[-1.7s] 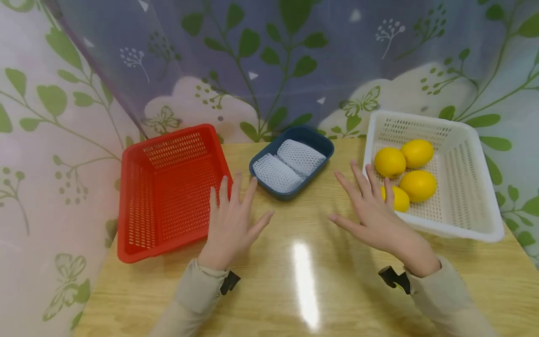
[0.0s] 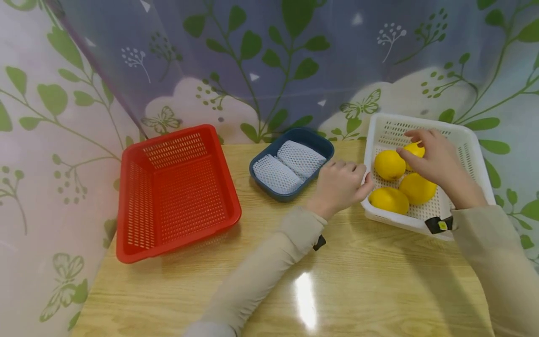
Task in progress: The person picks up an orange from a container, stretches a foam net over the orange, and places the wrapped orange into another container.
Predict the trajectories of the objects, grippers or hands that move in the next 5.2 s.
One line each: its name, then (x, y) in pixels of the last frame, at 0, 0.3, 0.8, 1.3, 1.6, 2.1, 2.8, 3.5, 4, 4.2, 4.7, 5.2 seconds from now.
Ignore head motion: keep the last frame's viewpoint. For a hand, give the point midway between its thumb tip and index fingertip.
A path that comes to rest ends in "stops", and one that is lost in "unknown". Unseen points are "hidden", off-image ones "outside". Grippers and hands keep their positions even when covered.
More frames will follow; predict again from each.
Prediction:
yellow-orange citrus fruit: (389, 165) (389, 165) (387, 167) (386, 166) (387, 166) (387, 165) (393, 154) (398, 144) (391, 146) (380, 151) (348, 177) (321, 209)
left hand: (355, 177) (362, 184) (361, 189) (360, 187) (360, 186) (360, 186) (362, 182) (354, 186) (340, 205) (332, 217) (318, 234) (308, 234)
right hand: (394, 144) (386, 147) (377, 157) (377, 161) (376, 162) (375, 159) (383, 148) (387, 136) (379, 138) (371, 144) (341, 170) (320, 202)

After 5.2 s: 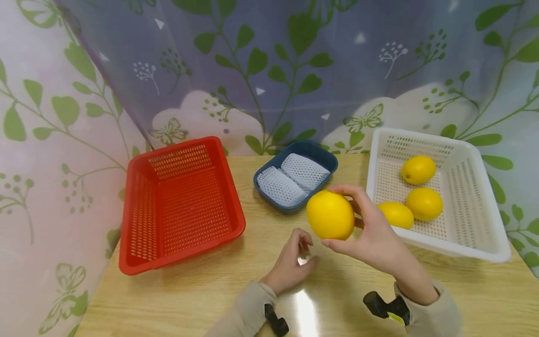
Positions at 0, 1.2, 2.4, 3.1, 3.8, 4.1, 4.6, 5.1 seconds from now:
yellow-orange citrus fruit: (330, 216) (313, 245) (305, 242) (307, 245) stops
right hand: (325, 212) (306, 237) (307, 239) (307, 240) (319, 230) (311, 219) (302, 195) (294, 182)

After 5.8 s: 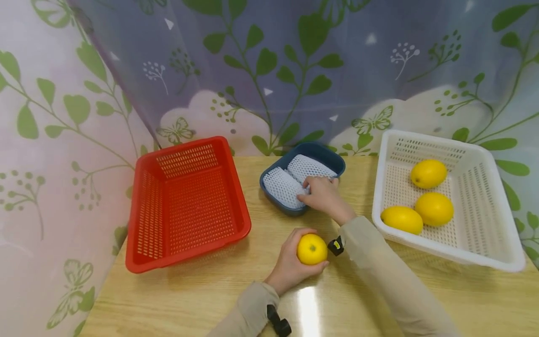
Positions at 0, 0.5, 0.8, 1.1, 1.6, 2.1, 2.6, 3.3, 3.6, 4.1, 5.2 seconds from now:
white foam net sleeve: (286, 188) (288, 183) (289, 177) (291, 171) (296, 168) (302, 174) (312, 193) (314, 212) (311, 226) (313, 240) (315, 248)
left hand: (319, 243) (319, 242) (319, 243) (320, 243) (319, 241) (301, 228) (293, 217) (288, 220) stops
right hand: (300, 192) (303, 186) (305, 182) (307, 180) (313, 182) (320, 192) (327, 210) (322, 226) (325, 227) (323, 226) (328, 222)

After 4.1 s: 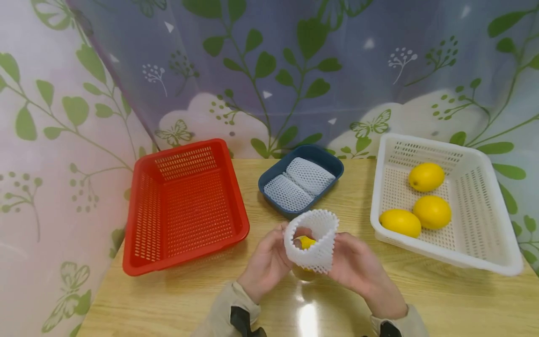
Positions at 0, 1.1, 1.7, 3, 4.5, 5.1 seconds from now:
yellow-orange citrus fruit: (308, 253) (308, 253) (308, 253) (310, 253) (298, 247) (300, 247)
white foam net sleeve: (311, 242) (314, 251) (314, 252) (311, 254) (299, 247) (301, 247)
left hand: (288, 228) (286, 226) (286, 230) (290, 238) (304, 241) (304, 242)
right hand: (321, 229) (326, 224) (323, 229) (320, 236) (307, 235) (310, 233)

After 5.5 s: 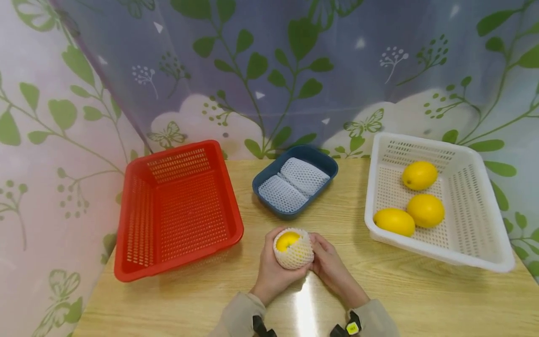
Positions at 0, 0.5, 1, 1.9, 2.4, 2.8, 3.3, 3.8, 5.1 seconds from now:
yellow-orange citrus fruit: (292, 248) (290, 247) (290, 250) (292, 249) (294, 248) (297, 248) (294, 246) (298, 244) (302, 242)
left hand: (296, 242) (293, 241) (295, 243) (295, 239) (293, 239) (289, 236) (284, 231) stops

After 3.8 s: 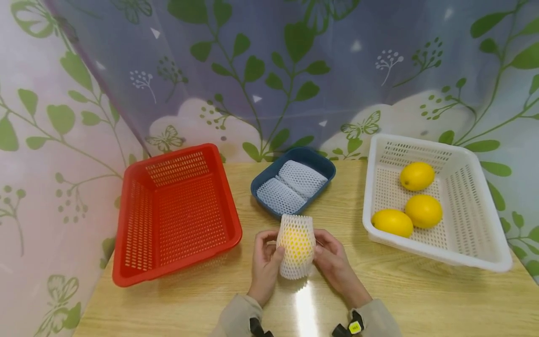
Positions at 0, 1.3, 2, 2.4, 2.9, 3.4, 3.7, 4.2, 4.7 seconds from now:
yellow-orange citrus fruit: (296, 246) (301, 244) (299, 243) (296, 244) (300, 244) (301, 243) (300, 244) (286, 245) (246, 236)
white foam net sleeve: (296, 247) (301, 245) (299, 244) (296, 245) (300, 244) (301, 244) (300, 245) (287, 245) (247, 237)
left hand: (280, 233) (281, 234) (285, 235) (282, 235) (282, 234) (282, 235) (287, 238) (285, 235) (248, 222)
right hand: (309, 235) (313, 235) (311, 235) (312, 236) (311, 234) (312, 233) (310, 235) (302, 233) (277, 211)

